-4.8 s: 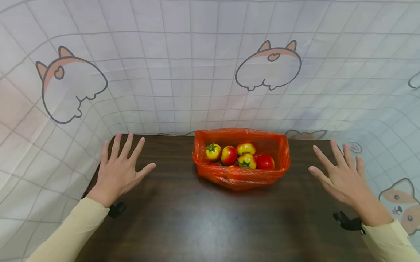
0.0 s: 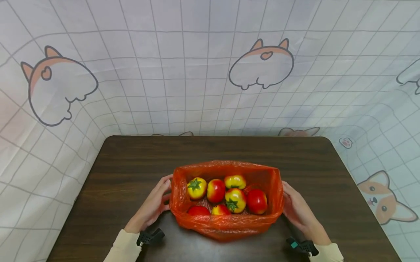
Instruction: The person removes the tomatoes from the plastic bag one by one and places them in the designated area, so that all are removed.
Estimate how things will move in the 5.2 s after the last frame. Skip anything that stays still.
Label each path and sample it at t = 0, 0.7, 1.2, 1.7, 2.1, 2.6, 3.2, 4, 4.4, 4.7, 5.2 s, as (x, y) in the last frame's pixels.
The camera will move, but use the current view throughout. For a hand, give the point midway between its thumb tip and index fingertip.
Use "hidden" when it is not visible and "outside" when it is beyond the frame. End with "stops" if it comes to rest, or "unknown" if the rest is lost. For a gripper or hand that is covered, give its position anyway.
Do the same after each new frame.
yellow tomato with green stem: (235, 200) (234, 200) (234, 200) (234, 200) (234, 200) (234, 200) (236, 196) (251, 182) (270, 174) (288, 170) (302, 173)
right hand: (276, 179) (269, 176) (236, 189) (234, 195) (230, 198) (230, 199) (233, 196) (251, 182) (270, 174) (287, 171) (300, 173)

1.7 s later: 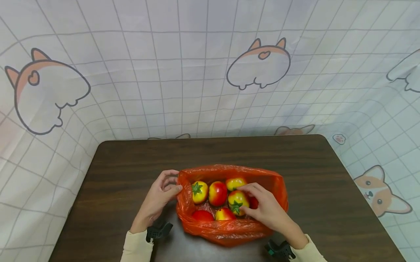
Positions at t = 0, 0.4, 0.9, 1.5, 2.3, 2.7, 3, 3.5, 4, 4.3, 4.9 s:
yellow tomato with green stem: (238, 203) (238, 203) (238, 203) (240, 199) (256, 184) (275, 175) (292, 171) (305, 173) (300, 181) (296, 184) (293, 185)
right hand: (237, 197) (233, 200) (233, 201) (236, 199) (254, 184) (274, 175) (290, 171) (301, 172) (297, 178) (293, 181) (290, 183)

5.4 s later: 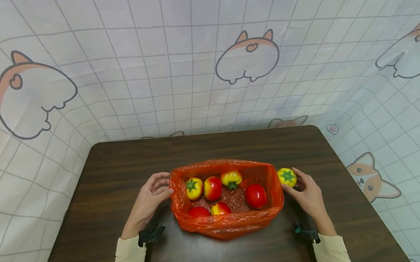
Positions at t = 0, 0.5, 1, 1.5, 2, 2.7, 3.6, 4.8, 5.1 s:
red tomato: (256, 196) (256, 196) (256, 196) (256, 196) (256, 196) (258, 200) (258, 197) (280, 172) (293, 169)
right hand: (284, 174) (287, 173) (289, 163) (256, 178) (248, 182) (250, 188) (251, 193) (279, 170) (294, 164)

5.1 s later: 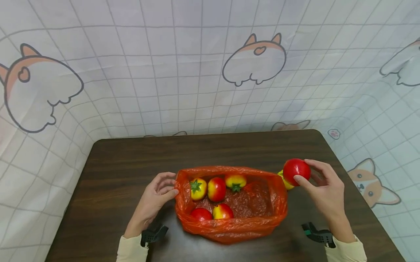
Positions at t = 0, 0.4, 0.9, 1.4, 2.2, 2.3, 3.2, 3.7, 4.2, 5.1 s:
red tomato: (296, 172) (312, 175) (315, 180) (314, 183) (308, 188) stops
right hand: (297, 168) (312, 169) (313, 173) (312, 177) (305, 182) (304, 182) (311, 177) (309, 171) (280, 175) (242, 190)

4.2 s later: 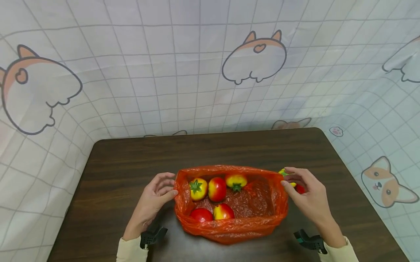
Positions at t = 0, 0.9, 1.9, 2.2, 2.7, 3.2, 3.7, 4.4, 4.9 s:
red and yellow tomato: (223, 213) (223, 213) (223, 213) (223, 213) (222, 215) (225, 212) (235, 206) (257, 192) (278, 185)
right hand: (280, 175) (243, 191) (225, 204) (222, 206) (220, 211) (223, 208) (233, 200) (256, 189) (279, 183)

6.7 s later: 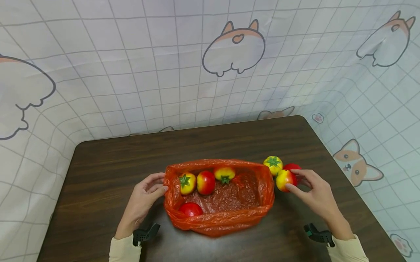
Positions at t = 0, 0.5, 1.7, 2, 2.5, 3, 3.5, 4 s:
red and yellow tomato: (286, 181) (284, 187) (278, 188) stops
right hand: (285, 178) (280, 183) (279, 182) (277, 179) (260, 173) (232, 168) (211, 171) (206, 174)

